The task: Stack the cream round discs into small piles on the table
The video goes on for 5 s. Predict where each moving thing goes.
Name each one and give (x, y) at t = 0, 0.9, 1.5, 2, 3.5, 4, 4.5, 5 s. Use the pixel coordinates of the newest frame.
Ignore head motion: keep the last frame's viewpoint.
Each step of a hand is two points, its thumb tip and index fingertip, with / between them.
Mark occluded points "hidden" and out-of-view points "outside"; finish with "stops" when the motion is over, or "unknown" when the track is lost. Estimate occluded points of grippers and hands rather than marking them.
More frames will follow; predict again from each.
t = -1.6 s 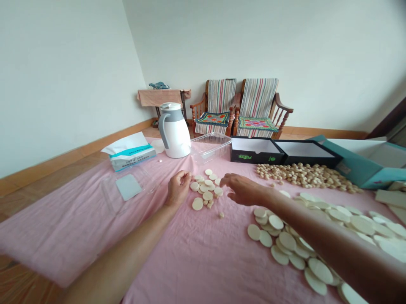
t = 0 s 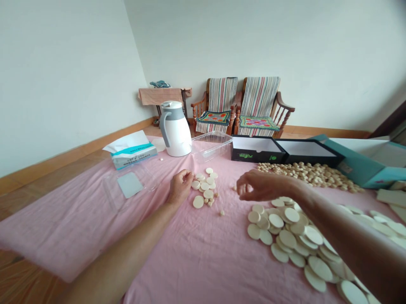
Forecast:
cream disc: (228, 186) (245, 197) hidden hidden hidden hidden hidden hidden
cream disc: (210, 181) (210, 181) (212, 187) (256, 208) hidden hidden hidden hidden
cream disc: (208, 194) (208, 194) (208, 194) (208, 194) (207, 195) (217, 190) hidden hidden
right hand: (244, 199)/(241, 199) (248, 193)/(241, 197) (215, 191)/(207, 186) (260, 212)/(252, 210) (206, 195)/(208, 191) (220, 197)/(216, 190) (247, 191)/(241, 189) (242, 183)/(239, 183)

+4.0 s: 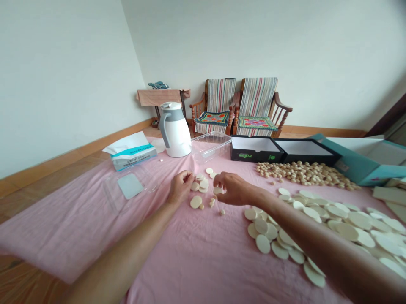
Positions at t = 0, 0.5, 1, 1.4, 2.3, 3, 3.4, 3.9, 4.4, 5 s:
small cream disc: (209, 171) (209, 171) (209, 171) (209, 171) (221, 179) (222, 181) (239, 191) hidden hidden hidden
small cream disc: (213, 176) (213, 176) (213, 176) (213, 176) (221, 181) hidden hidden hidden hidden hidden
right hand: (220, 196)/(216, 190) (246, 190)/(240, 189) (242, 182)/(238, 182) (260, 167)/(259, 164) (230, 186)/(221, 177) (227, 185)/(217, 181) (245, 196)/(235, 192) (227, 218)/(216, 213) (263, 173)/(257, 173) (229, 193)/(223, 194)

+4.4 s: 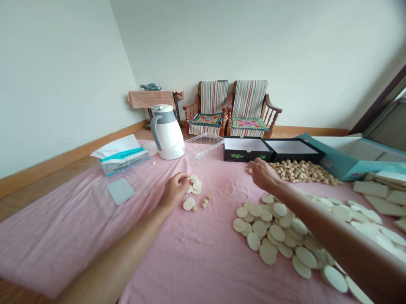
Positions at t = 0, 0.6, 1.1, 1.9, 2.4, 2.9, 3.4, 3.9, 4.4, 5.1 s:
left hand: (190, 179)/(191, 178) (189, 179)/(191, 178) (189, 180)/(191, 178) (189, 179)/(191, 178) (189, 179)/(191, 178) (189, 180)/(191, 179) (190, 180)/(192, 179) (190, 180)/(191, 179) (191, 192)/(192, 185) (212, 186)/(210, 183)
right hand: (255, 172)/(249, 173) (222, 193)/(217, 195) (219, 198)/(210, 198) (256, 181)/(251, 180) (258, 172)/(252, 171) (206, 208)/(202, 211) (226, 185)/(221, 184) (212, 201)/(206, 198) (261, 205)/(254, 201) (279, 209)/(269, 202)

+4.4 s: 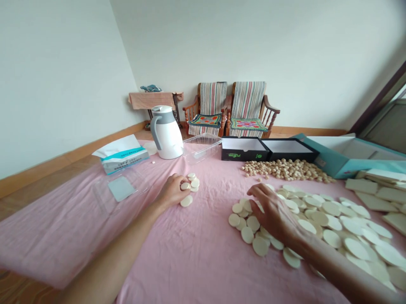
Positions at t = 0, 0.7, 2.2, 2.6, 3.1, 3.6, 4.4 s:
small cream disc: hidden hidden hidden (207, 180) (235, 188) stops
small cream disc: hidden hidden hidden hidden (195, 188) (199, 189) (228, 194)
left hand: (188, 190)/(190, 184) (208, 184)/(207, 181) (205, 177)/(206, 172) (207, 182)/(209, 177) (196, 183)/(196, 179) (191, 190)/(196, 187) (213, 188)/(214, 182)
right hand: (254, 201)/(247, 197) (271, 204)/(262, 198) (272, 206)/(262, 203) (271, 206)/(262, 203) (270, 207)/(262, 205) stops

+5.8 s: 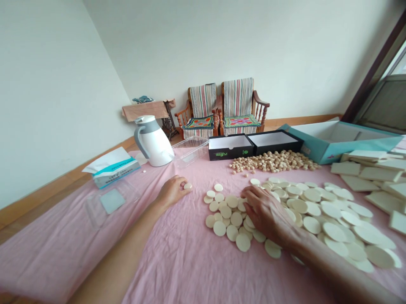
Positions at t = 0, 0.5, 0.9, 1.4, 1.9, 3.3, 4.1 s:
small cream disc: (188, 187) (185, 191) (185, 190) (180, 188) (185, 185) (202, 180) (204, 181)
left hand: (192, 190)/(189, 186) (186, 193)/(187, 189) (186, 193)/(186, 190) (180, 192)/(179, 187) (184, 189)/(184, 183) (197, 183)/(200, 180) (199, 183)/(200, 182)
right hand: (249, 203)/(243, 202) (250, 200)/(242, 197) (249, 200)/(242, 199) (245, 205)/(242, 207) (247, 202)/(242, 204) (212, 174)/(211, 177) (208, 179)/(208, 175)

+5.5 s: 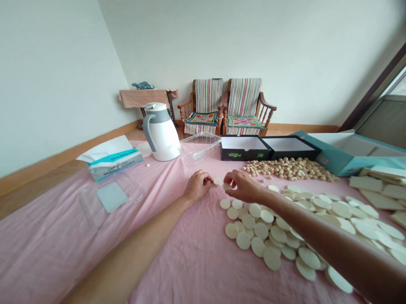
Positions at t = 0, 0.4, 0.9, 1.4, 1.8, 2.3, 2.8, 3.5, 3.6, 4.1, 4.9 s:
small cream disc: (225, 203) (225, 203) (225, 203) (225, 203) (225, 203) (225, 203) (225, 203) (225, 203) (225, 203) (225, 203) (220, 176)
small cream disc: (227, 186) (218, 180) (217, 180) (217, 180) (217, 180) hidden hidden hidden hidden hidden hidden
small cream disc: (237, 203) (237, 203) (237, 203) (238, 194) (232, 188) (217, 180) (218, 180) (218, 180) (218, 180) hidden hidden
small cream disc: hidden hidden hidden hidden hidden hidden hidden (232, 184) (225, 179) (218, 178) hidden
right hand: (228, 188)/(226, 185) (217, 181)/(217, 178) (242, 207)/(234, 203) (240, 196)/(236, 188) (233, 189)/(231, 187) (216, 180)/(217, 178) (261, 209)/(250, 198) (233, 188)/(231, 182) (225, 183)/(224, 176) (219, 182)/(220, 175) (222, 176)/(220, 173)

